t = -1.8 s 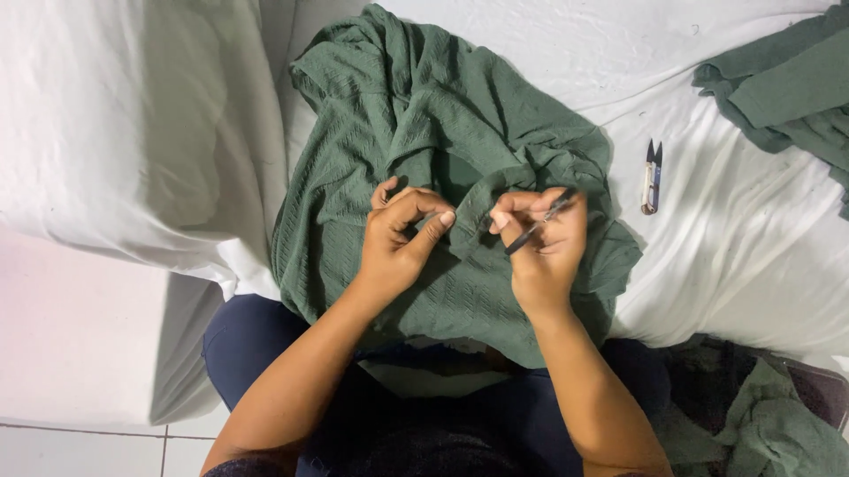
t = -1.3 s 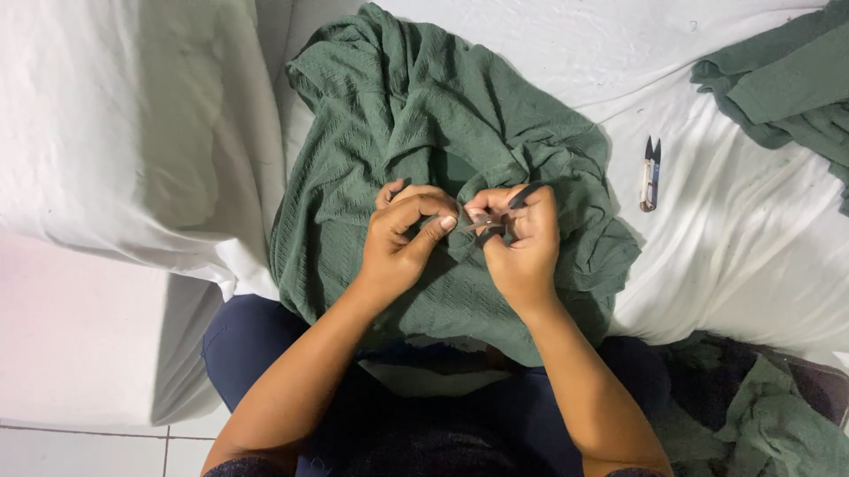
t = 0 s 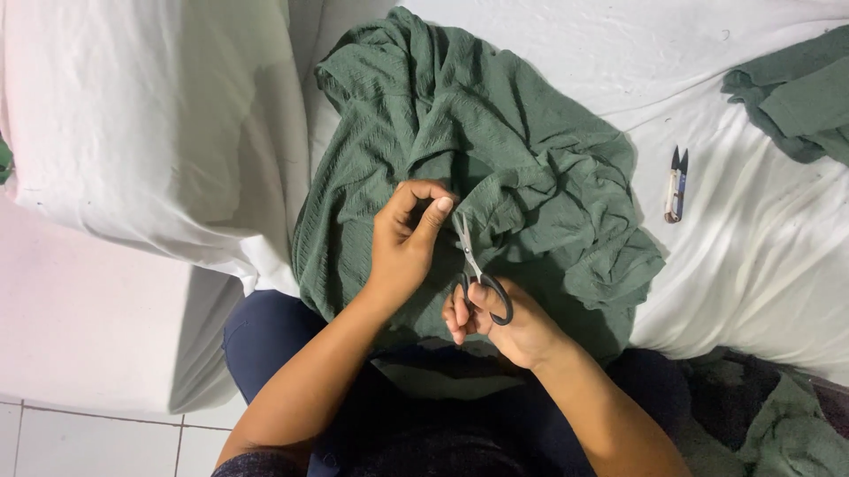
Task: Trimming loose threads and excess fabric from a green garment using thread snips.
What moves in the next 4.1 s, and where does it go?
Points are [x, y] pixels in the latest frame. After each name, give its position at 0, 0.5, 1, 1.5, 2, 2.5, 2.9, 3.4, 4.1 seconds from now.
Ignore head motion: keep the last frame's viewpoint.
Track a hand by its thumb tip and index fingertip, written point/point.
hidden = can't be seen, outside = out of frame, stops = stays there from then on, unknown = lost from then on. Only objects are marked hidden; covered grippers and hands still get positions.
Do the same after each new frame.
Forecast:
black-handled scissors: [475, 269] [491, 252] [526, 263] [524, 257] [521, 256] [522, 252] [526, 249] [539, 212] [538, 224]
left hand: [446, 199]/[449, 199] [458, 242]/[465, 212] [461, 208]/[463, 206] [454, 203]/[455, 196] [456, 206]/[457, 197] [457, 207]/[455, 197] [453, 205]/[453, 195] [454, 209]/[463, 206] [450, 206]/[456, 207]
right hand: [471, 282]/[459, 318] [487, 265]/[468, 297] [505, 281]/[535, 268] [543, 274]/[561, 265] [539, 259]/[563, 262] [542, 253]/[565, 258] [549, 251]/[569, 256] [520, 227]/[560, 209] [506, 240]/[540, 223]

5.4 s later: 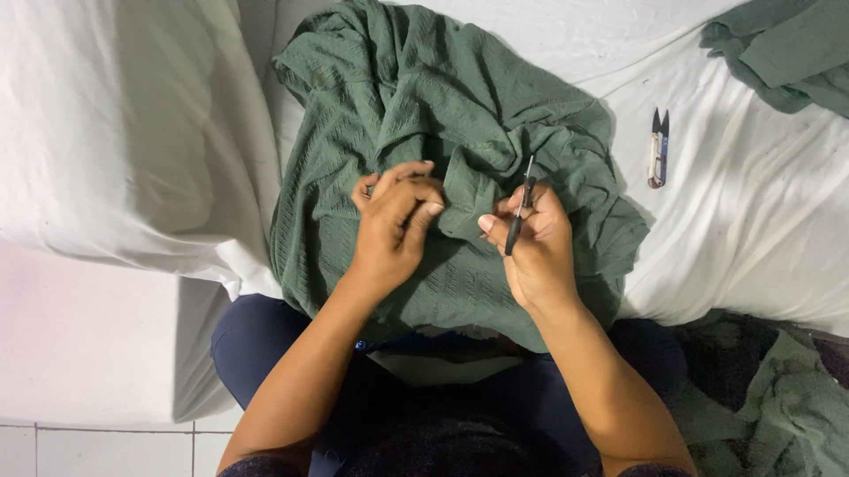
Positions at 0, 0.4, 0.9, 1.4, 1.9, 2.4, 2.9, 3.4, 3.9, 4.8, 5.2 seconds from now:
black-handled scissors: [521, 207] [516, 209] [512, 222] [512, 158] [538, 118] [541, 166] [582, 190] [545, 198] [543, 199] [559, 184] [619, 160]
left hand: [437, 199]/[438, 207] [467, 224]/[463, 218] [445, 207]/[438, 192] [447, 222]/[447, 198] [438, 212]/[450, 200] [446, 225]/[454, 173] [386, 204]/[419, 168] [432, 192]/[430, 192] [429, 183]/[444, 148] [466, 162]/[453, 138] [454, 199]/[453, 168]
right hand: [482, 218]/[511, 205] [483, 216]/[511, 207] [477, 229]/[504, 211] [486, 178]/[515, 154] [501, 130]/[542, 118] [494, 174]/[523, 160] [527, 190]/[552, 181] [506, 225]/[536, 194] [504, 216]/[533, 188] [515, 184]/[548, 168] [567, 170]/[596, 165]

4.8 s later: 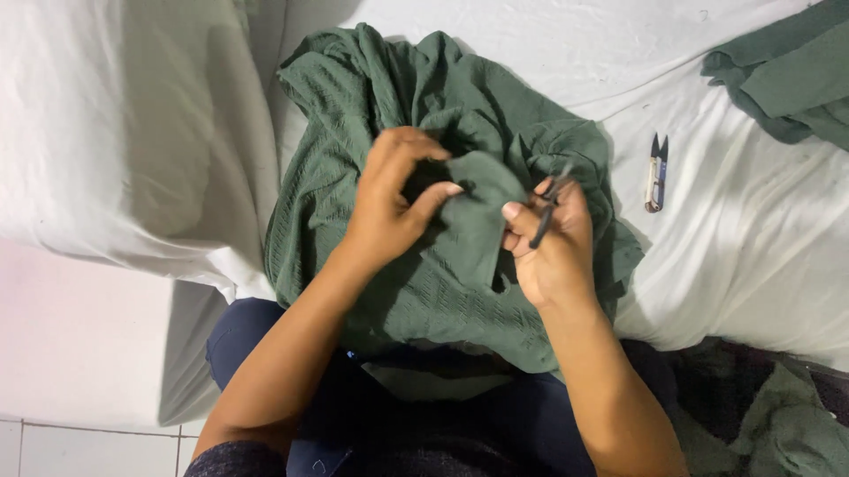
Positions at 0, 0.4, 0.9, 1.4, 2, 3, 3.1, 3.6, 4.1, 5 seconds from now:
black-handled scissors: [550, 205] [610, 185] [601, 185] [538, 194] [529, 207] [552, 216] [555, 217] [550, 218] [564, 209] [559, 205]
left hand: [457, 180]/[445, 156] [446, 215]/[446, 184] [416, 204]/[442, 192] [420, 230]/[439, 215] [500, 268]/[495, 258] [459, 204]/[464, 214] [445, 198]/[455, 212] [451, 210]/[454, 210] [479, 225]/[477, 222] [472, 235]/[471, 213]
right hand: [507, 203]/[540, 189] [559, 192]/[588, 189] [547, 195]/[576, 185] [507, 203]/[542, 187] [485, 213]/[522, 205] [500, 224]/[538, 209] [505, 218]/[544, 205] [505, 219]/[544, 207] [521, 208]/[543, 203] [509, 212]/[553, 195]

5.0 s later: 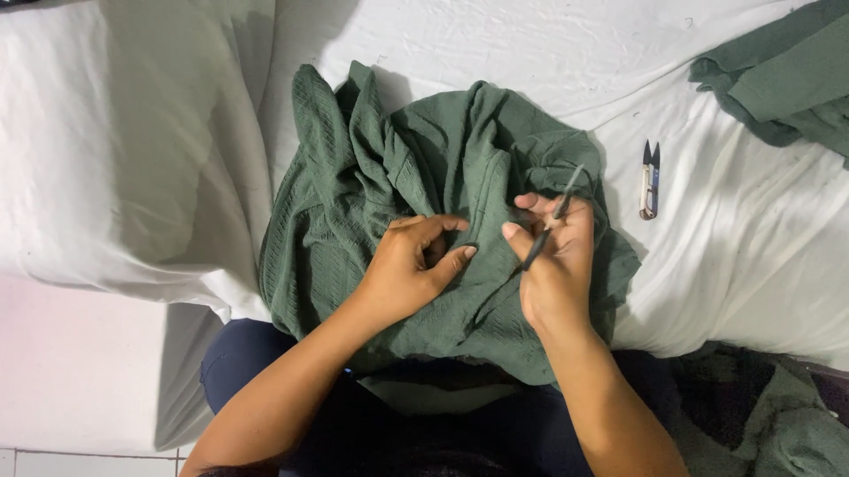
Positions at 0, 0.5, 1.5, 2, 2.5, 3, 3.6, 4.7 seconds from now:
black-handled scissors: [554, 217] [601, 211] [512, 220] [549, 212] [551, 228] [541, 234] [559, 204] [606, 223]
left hand: [468, 250]/[467, 228] [454, 244]/[459, 238] [453, 245]/[464, 228] [455, 246]/[469, 230] [468, 237]/[459, 224] [475, 240]/[468, 234] [469, 280]/[475, 279] [460, 241]/[459, 198]
right hand: [504, 225]/[548, 207] [563, 192]/[598, 192] [513, 224]/[543, 208] [510, 211]/[557, 194] [504, 230]/[545, 213] [494, 234]/[539, 213] [520, 211]/[546, 207] [541, 226]/[574, 213]

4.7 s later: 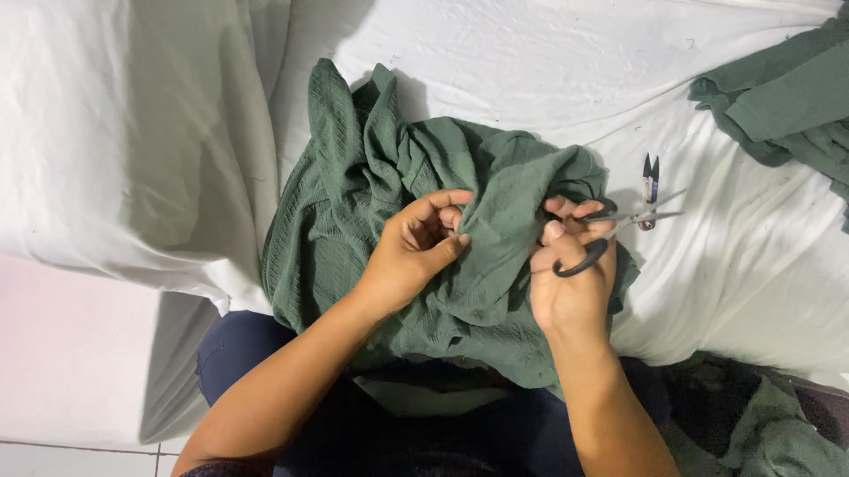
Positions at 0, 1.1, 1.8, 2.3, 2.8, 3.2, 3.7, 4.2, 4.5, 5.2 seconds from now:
green crinkled garment: [442, 238] [443, 238] [442, 239] [442, 239] [442, 243] [450, 245] [457, 245] stops
black-handled scissors: [613, 228] [576, 230] [640, 218] [616, 219] [643, 223] [555, 222] [523, 233] [576, 219] [571, 216] [587, 222]
left hand: [469, 240]/[469, 198] [426, 197]/[436, 203] [482, 260]/[472, 186] [505, 263]/[490, 200] [454, 210]/[465, 208] [405, 192]/[423, 201] [451, 216]/[462, 197] [431, 187]/[435, 181] [441, 194]/[430, 186] [476, 303]/[447, 324]
right hand: [549, 228]/[582, 218] [512, 236]/[553, 220] [585, 217]/[613, 209] [551, 221]/[577, 208] [580, 223]/[611, 218] [532, 228]/[570, 209] [488, 231]/[534, 214] [527, 214]/[559, 203] [521, 219]/[548, 207] [537, 219]/[564, 208]

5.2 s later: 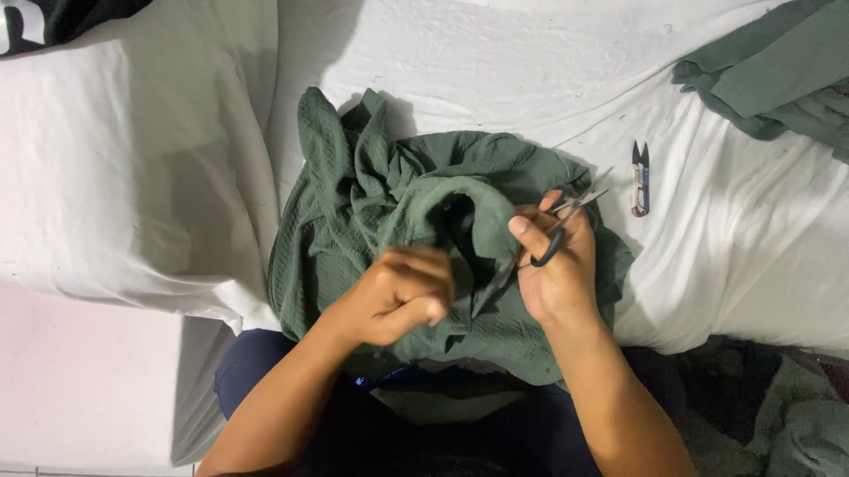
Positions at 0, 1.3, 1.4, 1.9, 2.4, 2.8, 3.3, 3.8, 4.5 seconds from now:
black-handled scissors: [565, 217] [546, 234] [541, 237] [505, 245] [529, 239] [495, 245] [535, 232] [639, 205] [546, 224]
left hand: [449, 306]/[430, 329] [401, 219]/[389, 178] [427, 221]/[394, 161] [450, 236]/[419, 229] [432, 221]/[407, 227] [427, 226]/[408, 240] [424, 229]/[408, 236] [410, 211]/[409, 204] [410, 214]/[396, 174]
right hand: [516, 220]/[542, 206] [504, 222]/[551, 210] [497, 229]/[545, 212] [472, 238]/[513, 223] [484, 235]/[534, 209] [463, 238]/[501, 221] [489, 224]/[525, 212] [584, 196]/[618, 190] [500, 212]/[545, 191]

